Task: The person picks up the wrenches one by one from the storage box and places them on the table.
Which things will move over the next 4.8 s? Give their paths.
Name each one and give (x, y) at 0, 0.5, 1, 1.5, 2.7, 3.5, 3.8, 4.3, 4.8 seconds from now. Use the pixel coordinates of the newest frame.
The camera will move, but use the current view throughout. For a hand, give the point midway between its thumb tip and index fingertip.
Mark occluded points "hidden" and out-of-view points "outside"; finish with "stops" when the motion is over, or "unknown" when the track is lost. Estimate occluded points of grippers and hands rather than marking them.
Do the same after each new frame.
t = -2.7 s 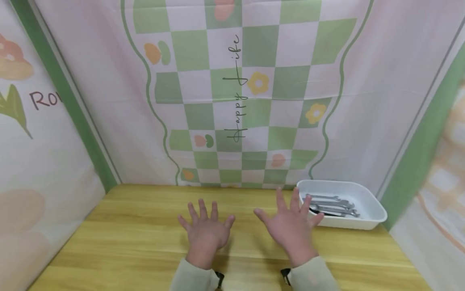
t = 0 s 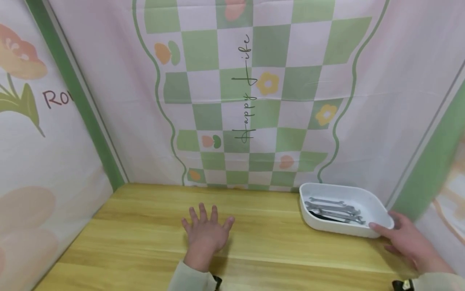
white plastic storage box: (345, 210) (345, 210) (339, 212) (326, 214) (304, 217) (287, 219) (279, 221) (272, 220) (266, 221)
left hand: (233, 212) (235, 213) (235, 214) (235, 216) (243, 217) (248, 220) (246, 220) (246, 221) (240, 219)
right hand: (391, 217) (389, 211) (383, 214) (369, 217) (345, 220) (328, 223) (319, 223) (312, 223) (305, 224)

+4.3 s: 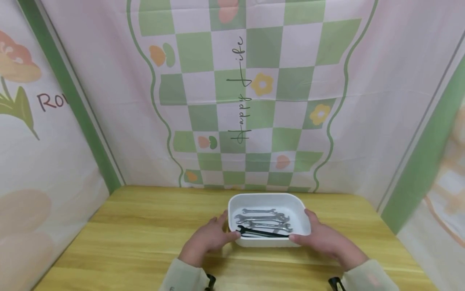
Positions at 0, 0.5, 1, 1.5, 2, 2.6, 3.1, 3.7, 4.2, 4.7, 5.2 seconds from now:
white plastic storage box: (269, 220) (262, 221) (256, 222) (257, 222) (257, 222) (254, 228) (254, 228) (255, 230) (255, 239) stops
purple wrench: hidden hidden hidden hidden hidden hidden hidden (241, 249) (242, 260) stops
left hand: (243, 221) (237, 220) (231, 222) (232, 220) (232, 220) (229, 226) (229, 224) (229, 228) (227, 236) (225, 238) (224, 239)
right hand: (308, 222) (302, 223) (295, 225) (298, 222) (298, 222) (297, 227) (299, 228) (299, 231) (299, 241) stops

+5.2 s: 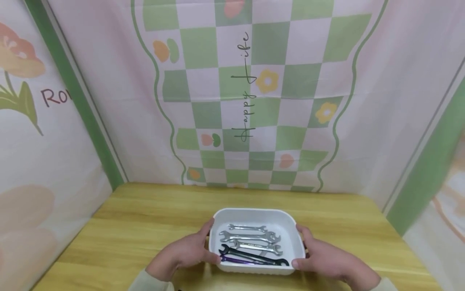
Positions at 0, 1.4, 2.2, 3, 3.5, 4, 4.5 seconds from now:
right hand: (304, 243) (302, 234) (302, 234) (320, 191) (303, 184) (268, 201) (247, 235)

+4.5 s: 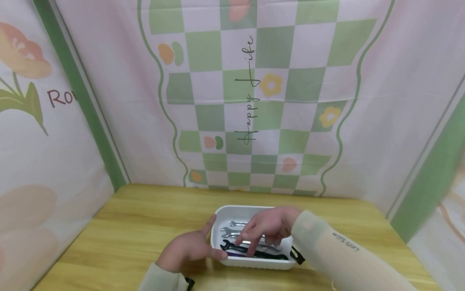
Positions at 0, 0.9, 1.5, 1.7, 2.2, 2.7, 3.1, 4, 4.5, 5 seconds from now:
purple wrench: (243, 255) (241, 246) (244, 239) (244, 239) (244, 239) (240, 238) (240, 238) (237, 241) (237, 239) (238, 219)
right hand: (249, 239) (243, 235) (248, 222) (252, 223) (253, 233) (250, 234) (247, 237) (242, 240) (242, 238) (242, 215)

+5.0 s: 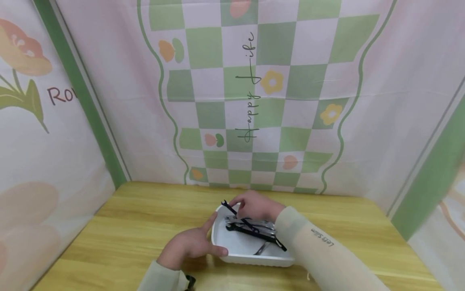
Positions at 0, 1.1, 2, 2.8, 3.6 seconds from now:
purple wrench: (239, 217) (247, 209) (293, 193) (330, 231) (336, 246)
right hand: (242, 213) (251, 199) (301, 181) (336, 220) (342, 234)

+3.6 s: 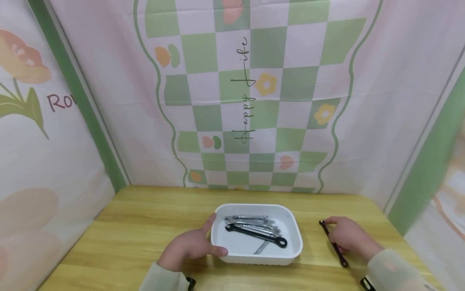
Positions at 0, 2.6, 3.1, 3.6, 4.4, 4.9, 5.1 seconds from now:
purple wrench: (333, 243) hidden hidden (394, 254) stops

